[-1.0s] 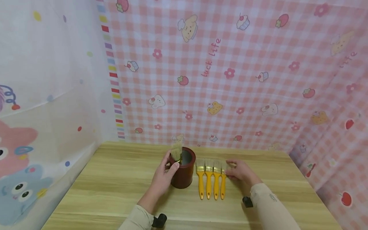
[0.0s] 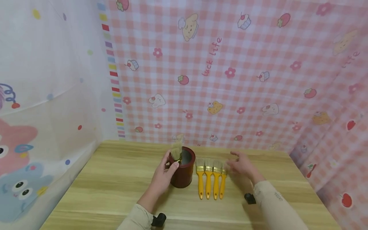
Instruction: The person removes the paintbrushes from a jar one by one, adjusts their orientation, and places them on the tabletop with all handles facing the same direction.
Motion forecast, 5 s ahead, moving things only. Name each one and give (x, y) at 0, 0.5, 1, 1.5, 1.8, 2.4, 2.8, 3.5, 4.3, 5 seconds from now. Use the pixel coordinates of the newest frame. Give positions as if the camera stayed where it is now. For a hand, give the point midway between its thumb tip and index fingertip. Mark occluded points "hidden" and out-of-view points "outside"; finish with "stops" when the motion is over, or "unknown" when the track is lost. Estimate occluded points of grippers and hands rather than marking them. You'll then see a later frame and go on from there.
narrow yellow-handled paintbrush: (176, 155) (176, 155) (176, 155) (179, 154) (188, 142) (233, 133) (250, 149) (237, 175) (232, 182) (230, 181)
right hand: (224, 155) (184, 143) (174, 148) (176, 141) (188, 124) (234, 116) (250, 133) (236, 159) (229, 164) (228, 166)

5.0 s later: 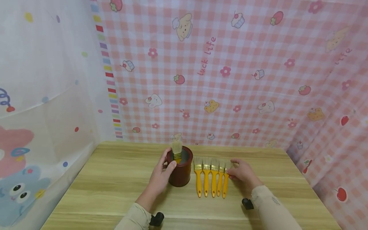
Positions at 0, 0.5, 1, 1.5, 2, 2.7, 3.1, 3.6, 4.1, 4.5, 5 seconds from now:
wide yellow-handled paintbrush: (177, 153) (177, 153) (177, 153) (177, 153) (177, 153) (175, 153) (176, 153) (180, 147) (232, 121) (259, 139) (243, 172)
right hand: (226, 164) (225, 163) (227, 161) (232, 148) (196, 143) (175, 145) (175, 145) (182, 133) (239, 110) (265, 128) (244, 157)

